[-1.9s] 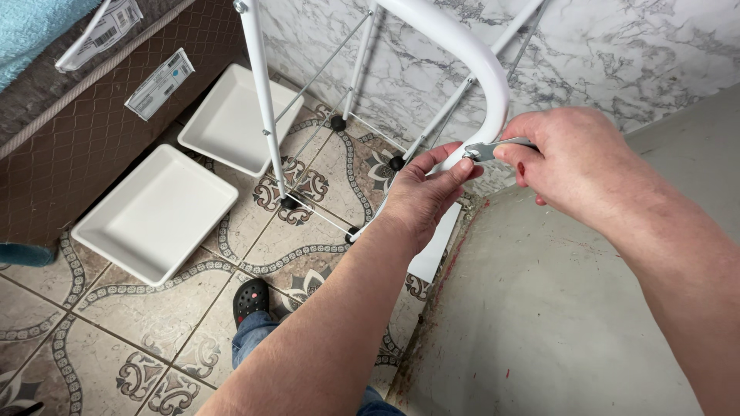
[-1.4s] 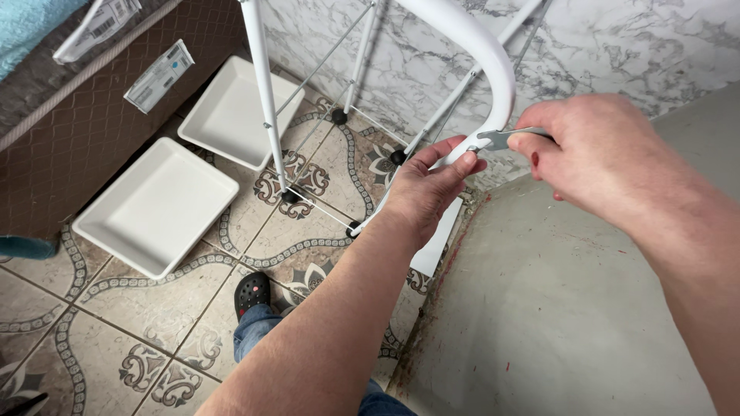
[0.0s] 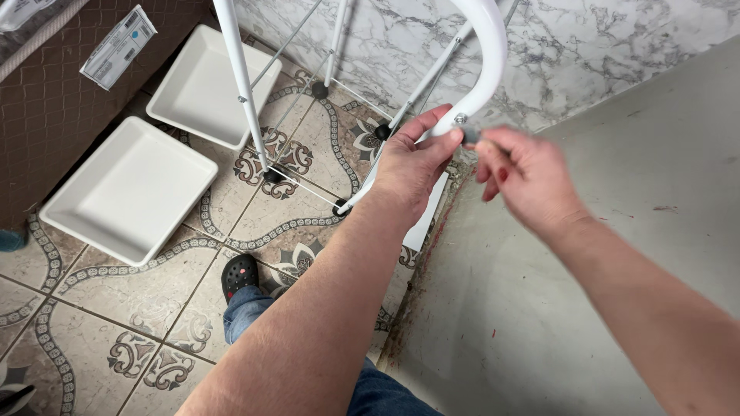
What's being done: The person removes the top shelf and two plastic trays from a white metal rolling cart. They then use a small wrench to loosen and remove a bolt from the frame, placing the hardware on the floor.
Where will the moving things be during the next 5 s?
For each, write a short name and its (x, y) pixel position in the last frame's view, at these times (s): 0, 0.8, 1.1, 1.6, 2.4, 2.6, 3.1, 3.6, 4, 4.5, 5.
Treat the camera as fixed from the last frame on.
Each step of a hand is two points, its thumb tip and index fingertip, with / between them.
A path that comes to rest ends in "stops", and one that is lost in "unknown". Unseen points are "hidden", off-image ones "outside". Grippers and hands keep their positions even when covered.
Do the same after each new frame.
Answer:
small flat metal wrench: (478, 139) (477, 133) (477, 133) (472, 133) (474, 129) (474, 131) (472, 130) (459, 127) (456, 124) (458, 125) (469, 145)
small silver cap nut: (460, 118) (460, 118) (460, 118) (460, 118) (463, 123) (463, 125) (464, 123) (461, 124) (460, 122) (465, 122) (478, 129)
left hand: (458, 134)/(450, 111) (455, 135)/(447, 113) (457, 135)/(450, 112) (453, 132)/(450, 113) (454, 132)/(453, 115) (458, 131)/(456, 115) (456, 130)/(456, 115) (469, 139)/(459, 115) (467, 136)/(458, 114) (468, 141)/(460, 120) (484, 144)/(470, 130)
right hand: (482, 144)/(473, 149) (480, 140)/(467, 147) (481, 143)/(472, 156) (475, 143)/(473, 161) (474, 137)/(464, 154) (471, 137)/(461, 148) (464, 139)/(464, 145) (452, 135)/(457, 141) (431, 134)/(415, 149) (430, 126)/(409, 119) (453, 159)/(447, 154)

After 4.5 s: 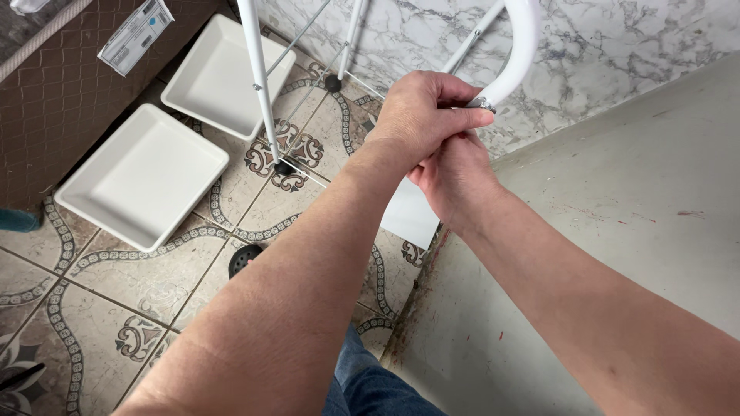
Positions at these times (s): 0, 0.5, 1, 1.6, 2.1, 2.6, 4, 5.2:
small flat metal wrench: (478, 104) (486, 127) (534, 95) (499, 76) (457, 93) (452, 139) (542, 107) (558, 95)
small silver cap nut: (484, 102) (496, 110) (494, 106) (490, 108) (494, 107) (497, 105) stops
left hand: (488, 121)/(479, 99) (506, 124)/(490, 110) (503, 117)/(486, 100) (494, 118)/(476, 96) (480, 111)/(469, 112) (481, 146)/(474, 139) (507, 114)/(494, 88) (507, 120)/(494, 94)
right hand: (447, 104)/(425, 98) (468, 141)/(462, 136) (532, 92)/(542, 92) (505, 70)/(541, 74) (495, 94)/(525, 99) (496, 121)/(490, 125) (558, 105)/(556, 101) (566, 87)/(565, 79)

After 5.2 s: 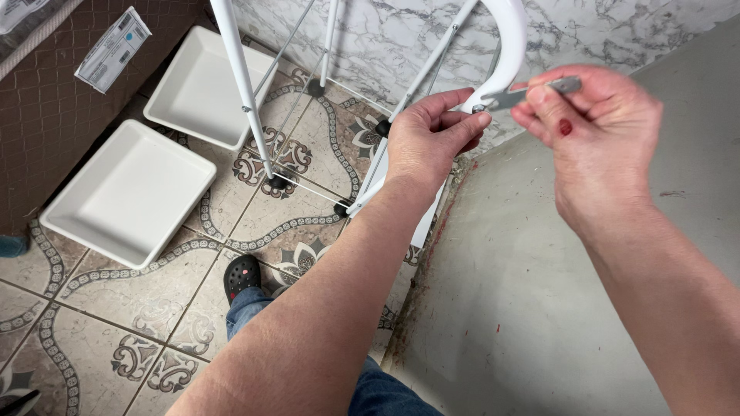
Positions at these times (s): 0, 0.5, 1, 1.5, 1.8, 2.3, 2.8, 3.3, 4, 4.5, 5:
left hand: (485, 120)/(471, 96) (484, 121)/(468, 93) (481, 119)/(464, 94) (483, 119)/(465, 106) (482, 116)/(466, 105) (466, 103)/(471, 108) (471, 99)/(466, 109) (466, 106)/(465, 113) (475, 105)/(474, 113) (476, 112)/(477, 118) (474, 115)/(474, 119)
right hand: (537, 85)/(535, 78) (534, 91)/(534, 85) (536, 90)/(536, 85) (534, 90)/(536, 84) (532, 96)/(532, 92) (531, 88)/(530, 84) (529, 88)/(530, 85) (531, 92)/(531, 87) stops

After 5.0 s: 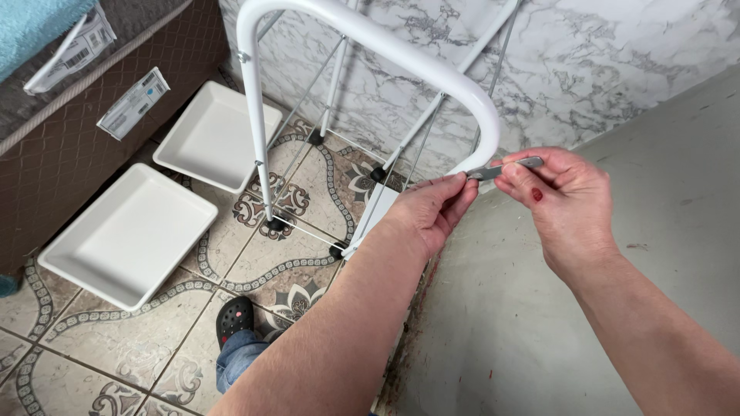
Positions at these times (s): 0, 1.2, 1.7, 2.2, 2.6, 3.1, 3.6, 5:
small flat metal wrench: (504, 169) (339, 107) (147, 166) (144, 204) (172, 241) (192, 243) (203, 235) (222, 122)
small silver cap nut: hidden (192, 116) outside (64, 187) (119, 224) (156, 228) (161, 217) (161, 217)
left hand: (459, 176)/(459, 179) (281, 154)/(292, 139) (141, 160)/(147, 149) (146, 200)/(146, 196) (167, 224)/(164, 223) (195, 228)/(193, 224) (206, 224)/(203, 214) (218, 16)/(243, 44)
right hand: (513, 168)/(507, 161) (312, 108)/(314, 118) (118, 174)/(128, 180) (125, 214)/(131, 219) (159, 245)/(162, 250) (181, 247)/(185, 251) (193, 238)/(196, 241) (223, 63)/(205, 71)

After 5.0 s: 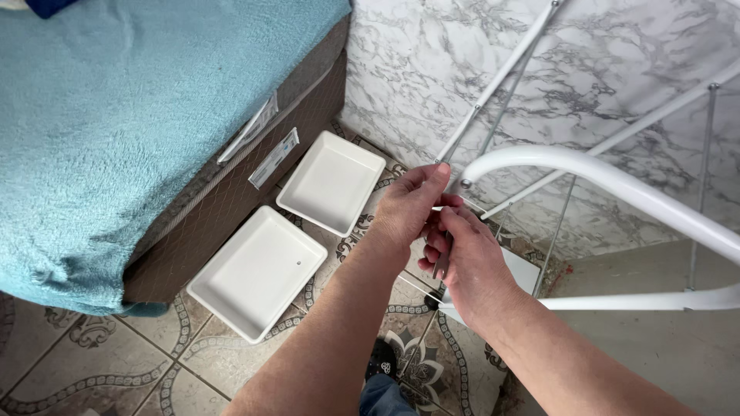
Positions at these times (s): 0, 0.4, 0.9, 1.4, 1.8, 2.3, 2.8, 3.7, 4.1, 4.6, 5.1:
small flat metal wrench: (443, 257) (490, 271) (504, 251) (480, 210) (475, 214) (474, 210) (477, 191) (485, 204) (490, 202) (488, 208) (487, 214)
left hand: (444, 171)/(446, 180) (453, 191)/(455, 183) (455, 198)/(445, 186) (464, 210)/(451, 203) (472, 212)/(455, 205) (475, 205)/(448, 185) (449, 203)/(444, 182) (454, 199)/(451, 175) (455, 199)/(452, 176) (451, 206)/(450, 185) (454, 210)/(453, 190)
right hand: (447, 209)/(430, 214) (490, 227)/(478, 244) (535, 225)/(512, 235) (514, 218)/(489, 217) (485, 224)/(471, 222) (490, 222)/(477, 209) (479, 195)/(474, 191) (493, 212)/(488, 203) (493, 210)/(485, 200) (462, 190)/(461, 189) (491, 219)/(485, 213)

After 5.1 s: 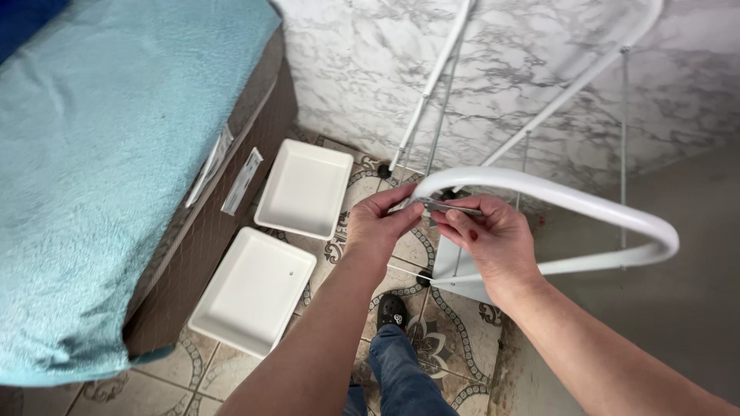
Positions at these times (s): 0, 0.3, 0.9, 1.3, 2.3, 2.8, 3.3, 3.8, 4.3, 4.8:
small flat metal wrench: (449, 208) (441, 208) (447, 206) (437, 198) (438, 197) (438, 197) (443, 196) (453, 193) (451, 195) (435, 201)
left hand: (419, 208)/(415, 188) (416, 213)/(411, 192) (418, 212)/(414, 191) (415, 210)/(412, 189) (418, 205)/(411, 185) (418, 206)/(414, 185) (413, 202)/(410, 187) (414, 201)/(412, 186) (403, 205)/(396, 188) (410, 211)/(392, 190)
right hand: (453, 212)/(447, 207) (450, 213)/(438, 204) (452, 210)/(445, 203) (438, 201)/(432, 192) (431, 203)/(422, 197) (449, 208)/(440, 199) (446, 197)/(437, 192) (458, 195)/(449, 191) (455, 196)/(446, 193) (434, 205)/(425, 197)

